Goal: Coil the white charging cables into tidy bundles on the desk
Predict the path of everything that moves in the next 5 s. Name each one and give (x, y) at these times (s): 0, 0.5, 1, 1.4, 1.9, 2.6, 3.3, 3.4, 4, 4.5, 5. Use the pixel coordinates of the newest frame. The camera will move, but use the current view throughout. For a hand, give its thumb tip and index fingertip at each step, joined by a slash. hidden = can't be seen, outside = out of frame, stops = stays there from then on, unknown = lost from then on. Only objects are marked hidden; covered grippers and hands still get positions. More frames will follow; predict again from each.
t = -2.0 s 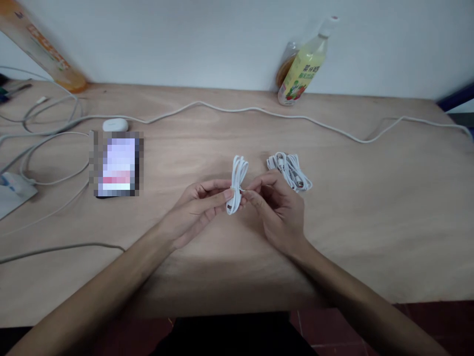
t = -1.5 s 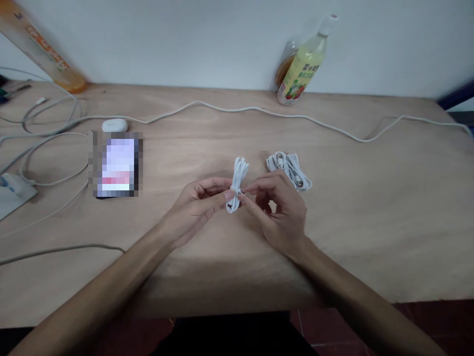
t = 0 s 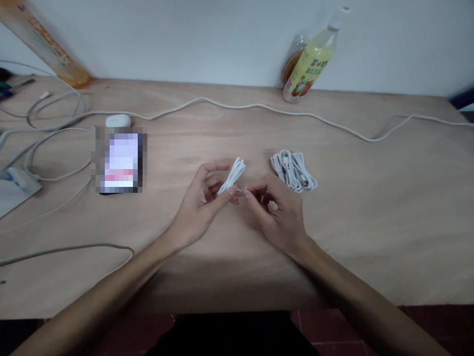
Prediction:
coiled white charging cable: (232, 178) (234, 177) (232, 180) (235, 184) (222, 171) (222, 171) (220, 172) (220, 172) (216, 168) (217, 172) (225, 177)
left hand: (240, 188)/(232, 169) (241, 191)/(233, 173) (237, 189)/(230, 176) (233, 194)/(232, 182) (226, 180)/(217, 170) (232, 180)/(221, 165) (231, 179)/(221, 165) (231, 179)/(220, 165) (225, 178)/(215, 164) (227, 178)/(215, 164) (235, 180)/(231, 172)
right hand: (244, 190)/(244, 201) (246, 189)/(246, 200) (243, 193)/(243, 205) (243, 197)/(241, 210) (228, 229)/(227, 246) (237, 191)/(234, 196) (232, 197)/(232, 202) (234, 196)/(233, 201) (241, 180)/(242, 187) (252, 132)/(251, 135) (257, 144)/(252, 149)

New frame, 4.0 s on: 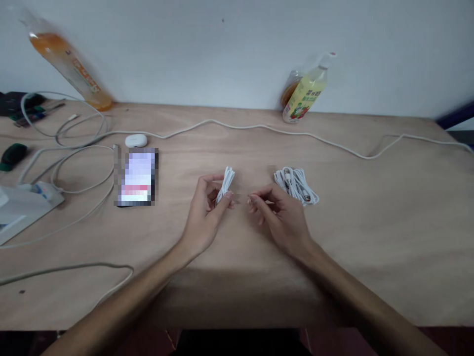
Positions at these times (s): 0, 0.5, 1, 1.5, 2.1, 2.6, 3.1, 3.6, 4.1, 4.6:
coiled white charging cable: (226, 184) (227, 187) (234, 192) (237, 192) (237, 193) (235, 191) (236, 191) (235, 188) (234, 185) (230, 192)
left hand: (235, 193)/(225, 180) (236, 193)/(224, 180) (244, 195)/(239, 187) (248, 201)/(244, 190) (249, 202)/(244, 190) (246, 199)/(240, 188) (247, 201)/(240, 189) (251, 201)/(242, 184) (252, 205)/(240, 186) (245, 202)/(232, 194)
right hand: (249, 195)/(250, 201) (257, 150)/(256, 152) (263, 162)/(258, 167) (243, 197)/(234, 198) (250, 191)/(241, 189) (255, 149)/(252, 148) (255, 153)/(253, 155) (248, 182)/(244, 184) (241, 193)/(245, 194) (236, 197)/(241, 201)

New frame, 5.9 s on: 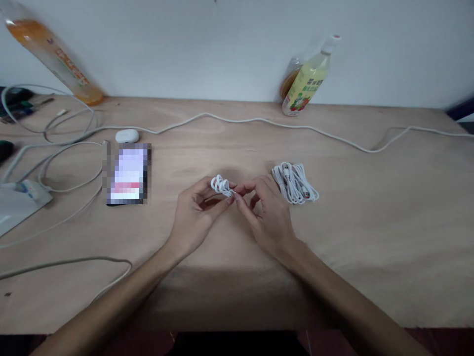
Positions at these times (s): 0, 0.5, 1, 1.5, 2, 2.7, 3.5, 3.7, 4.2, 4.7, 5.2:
coiled white charging cable: (222, 187) (232, 186) (234, 184) (233, 185) (233, 187) (229, 186) (228, 189) (223, 191) (225, 200) (230, 208) (194, 186)
white twist tie: (233, 193) (238, 190) (239, 190) (239, 191) (239, 191) (238, 193) (234, 196) (231, 197) (217, 200) (236, 182) (238, 191)
left hand: (239, 199)/(233, 190) (240, 195)/(243, 192) (238, 191)/(244, 189) (244, 196)/(243, 193) (245, 199)/(245, 193) (237, 189)/(245, 192) (227, 184)/(244, 187) (223, 174)/(247, 188) (216, 168)/(246, 195) (223, 177)/(257, 222) (236, 184)/(233, 192)
right hand: (239, 192)/(234, 197) (244, 191)/(240, 193) (241, 190)/(242, 194) (241, 193)/(243, 194) (246, 191)/(241, 196) (247, 194)/(242, 202) (242, 194)/(237, 202) (239, 197)/(235, 204) (232, 201)/(231, 202) (247, 186)/(248, 186) (250, 188)/(246, 191)

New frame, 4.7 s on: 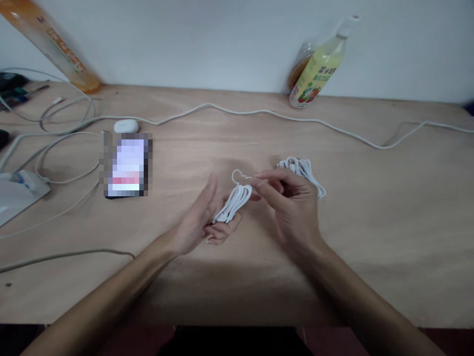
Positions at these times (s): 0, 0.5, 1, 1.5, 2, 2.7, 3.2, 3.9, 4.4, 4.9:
coiled white charging cable: (233, 204) (195, 180) (193, 183) (192, 196) (195, 191) (201, 192) (206, 190) (200, 178) (217, 192) (227, 205)
white twist tie: (239, 176) (241, 186) (242, 186) (245, 189) (244, 188) (243, 190) (239, 191) (237, 195) (245, 197) (245, 201)
left hand: (227, 170)/(260, 218) (240, 179)/(236, 187) (239, 180)/(239, 188) (237, 187)/(242, 190) (238, 186)/(240, 193) (244, 191)/(237, 197) (243, 191)/(233, 198) (244, 194)/(230, 197) (243, 196)/(238, 202) (237, 206)/(240, 205)
right hand: (251, 181)/(251, 181) (254, 183)/(250, 186) (256, 187)/(249, 193) (251, 189)/(252, 197) (246, 189)/(247, 192) (248, 190)/(247, 196) (243, 191)/(238, 195) (244, 190)/(239, 198) (244, 186)/(246, 203) (242, 193)/(246, 206)

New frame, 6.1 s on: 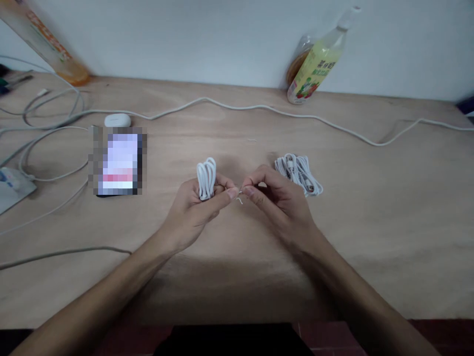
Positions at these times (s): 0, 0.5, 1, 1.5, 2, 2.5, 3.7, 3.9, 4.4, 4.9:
coiled white charging cable: (206, 179) (219, 187) (212, 182) (209, 183) (206, 181) (203, 179) (208, 184) (206, 185) (214, 183) (207, 177)
white twist tie: (240, 196) (243, 201) (238, 189) (244, 191) (245, 191) (243, 193) (239, 182) (238, 183) (238, 186) (232, 184)
left hand: (242, 192)/(231, 196) (249, 199)/(238, 203) (242, 191)/(232, 199) (242, 187)/(237, 197) (245, 185)/(237, 195) (241, 187)/(235, 196) (238, 184)/(238, 187) (238, 185)/(236, 194) (240, 191)/(232, 205) (243, 188)/(227, 201)
right hand: (241, 188)/(244, 197) (237, 190)/(248, 208) (240, 189)/(244, 199) (247, 187)/(252, 198) (250, 185)/(255, 198) (248, 183)/(253, 196) (241, 184)/(235, 193) (240, 186)/(236, 192) (239, 188)/(243, 199) (241, 191)/(234, 199)

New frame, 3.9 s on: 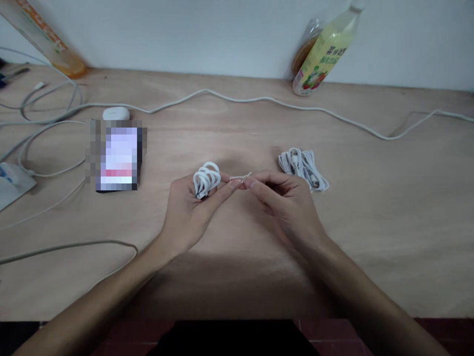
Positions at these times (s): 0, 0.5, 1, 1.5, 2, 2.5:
coiled white charging cable: (207, 180) (215, 179) (208, 172) (207, 171) (205, 170) (201, 167)
left hand: (241, 181)/(238, 190) (243, 186)/(234, 201) (246, 183)/(228, 197) (246, 184)/(227, 197) (245, 182)/(228, 197) (234, 174)/(231, 187)
right hand: (243, 181)/(239, 188) (242, 184)/(246, 195) (244, 187)/(236, 195) (246, 184)/(239, 189) stops

